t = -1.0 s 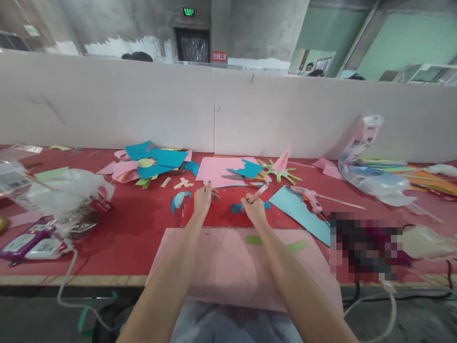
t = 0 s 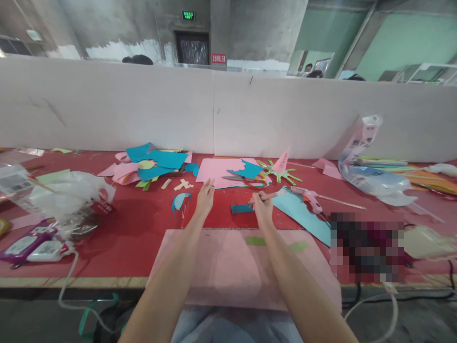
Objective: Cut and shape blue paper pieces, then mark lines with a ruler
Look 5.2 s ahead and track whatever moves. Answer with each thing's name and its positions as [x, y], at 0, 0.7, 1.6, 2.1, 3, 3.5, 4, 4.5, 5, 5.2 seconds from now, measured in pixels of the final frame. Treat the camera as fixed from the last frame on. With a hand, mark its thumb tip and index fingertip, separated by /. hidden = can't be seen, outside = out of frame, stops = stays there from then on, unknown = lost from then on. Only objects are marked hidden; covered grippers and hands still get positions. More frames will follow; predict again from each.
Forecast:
left hand: [213, 187]/[216, 179] [234, 212]/[233, 206] stops
right hand: [254, 194]/[256, 201] [253, 188]/[254, 199] [244, 191]/[249, 201] [241, 193]/[248, 203] [242, 195]/[247, 205] [243, 196]/[248, 204] stops

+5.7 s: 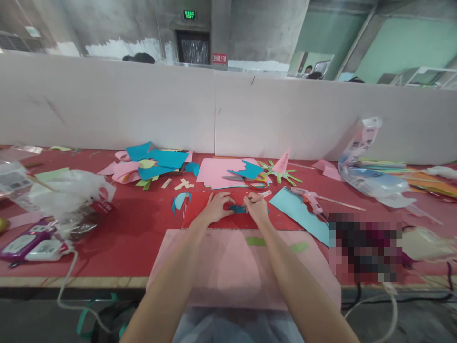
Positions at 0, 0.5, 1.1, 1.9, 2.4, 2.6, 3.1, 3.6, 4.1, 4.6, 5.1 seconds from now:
left hand: [233, 211]/[235, 206] [233, 211]/[235, 206] [233, 211]/[235, 206] [233, 212]/[235, 206] [233, 211]/[234, 206] [233, 211]/[235, 206] [233, 211]/[235, 206] [233, 211]/[235, 206] [233, 211]/[234, 204] [233, 210]/[234, 205] [220, 203]/[231, 202]

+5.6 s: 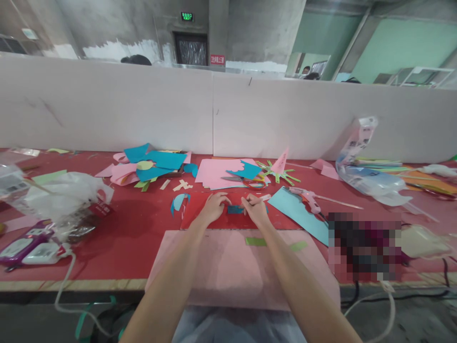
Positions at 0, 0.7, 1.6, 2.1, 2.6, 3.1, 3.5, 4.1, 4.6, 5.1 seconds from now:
right hand: [242, 198]/[248, 207] [244, 200]/[248, 207] [245, 199]/[250, 205] [245, 200]/[250, 206] [247, 198]/[251, 205] [247, 199]/[251, 206] [249, 198]/[252, 206] [251, 192]/[250, 204] [248, 195]/[249, 205] [248, 196]/[253, 205]

